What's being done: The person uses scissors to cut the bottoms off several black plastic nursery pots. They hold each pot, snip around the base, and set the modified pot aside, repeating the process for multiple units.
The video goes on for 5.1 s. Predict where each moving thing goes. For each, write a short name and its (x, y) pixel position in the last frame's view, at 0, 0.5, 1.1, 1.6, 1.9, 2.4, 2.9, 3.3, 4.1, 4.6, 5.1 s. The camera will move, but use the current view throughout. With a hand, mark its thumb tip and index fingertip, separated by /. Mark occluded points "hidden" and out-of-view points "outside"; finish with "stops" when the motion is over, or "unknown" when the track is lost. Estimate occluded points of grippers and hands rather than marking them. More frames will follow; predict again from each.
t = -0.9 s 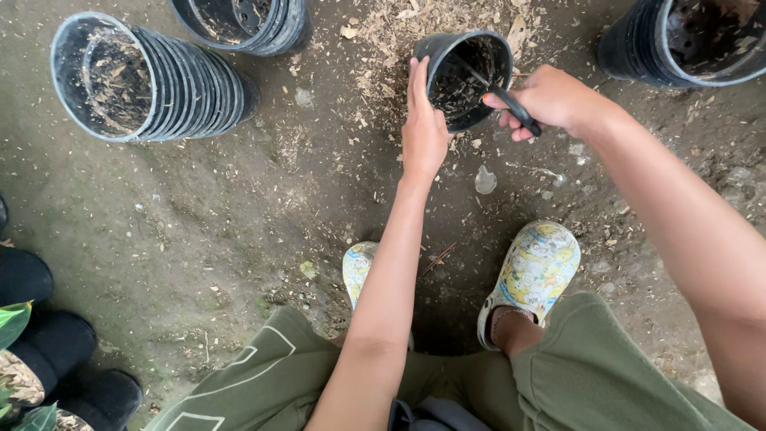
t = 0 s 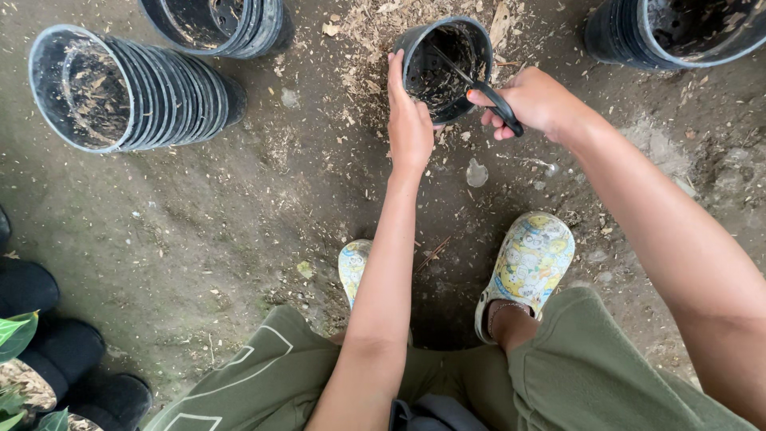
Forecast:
small black plastic nursery pot: (445, 69) (428, 68) (406, 66) (399, 42) (385, 70) (386, 70) (390, 71) (391, 71) (390, 63) (383, 73) (375, 86)
black-handled scissors: (476, 86) (481, 101) (519, 76) (530, 66) (511, 74) (465, 104) (503, 68) (471, 84) (461, 71) (459, 83) (455, 100)
left hand: (413, 107)/(395, 48) (403, 103)/(372, 54) (386, 95)/(382, 111) (406, 71)/(402, 64) (355, 101)/(362, 89) (362, 106)/(366, 98) (366, 109)/(370, 101) (368, 109)/(371, 102) (367, 104)/(354, 100) (423, 107)/(347, 86) (404, 118)/(330, 90)
right hand: (474, 95)/(490, 116) (480, 115)/(505, 139) (524, 93)/(526, 116) (528, 82)/(530, 105) (512, 92)/(518, 114) (456, 141)/(508, 138) (486, 103)/(549, 109) (469, 123)/(526, 121) (462, 107)/(508, 88) (453, 112)/(506, 102) (464, 132)/(508, 117)

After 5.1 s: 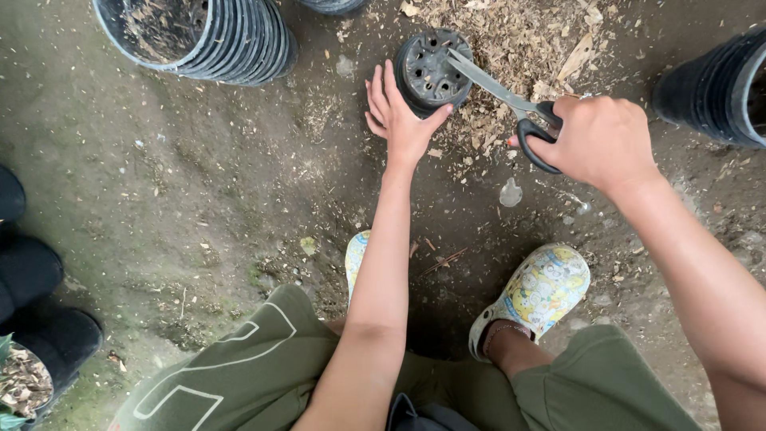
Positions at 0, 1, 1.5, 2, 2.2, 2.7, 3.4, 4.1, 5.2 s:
black-handled scissors: (519, 104) (500, 103) (508, 106) (516, 111) (525, 118) (520, 131) (510, 129) (563, 89) (543, 106)
left hand: (452, 112)/(386, 65) (462, 104)/(404, 53) (464, 103)/(405, 53) (465, 104)/(405, 54) (465, 105)/(407, 55) (463, 107)/(408, 54) (463, 109)/(410, 53) (462, 105)/(407, 52) (463, 104)/(416, 45)
right hand: (521, 138)/(567, 134) (494, 132)/(551, 145) (504, 130)/(539, 140) (527, 119)/(526, 156) (524, 137)/(545, 161) (525, 169)/(574, 163) (523, 169)/(566, 158) (551, 128)/(602, 135) (535, 142)/(592, 140)

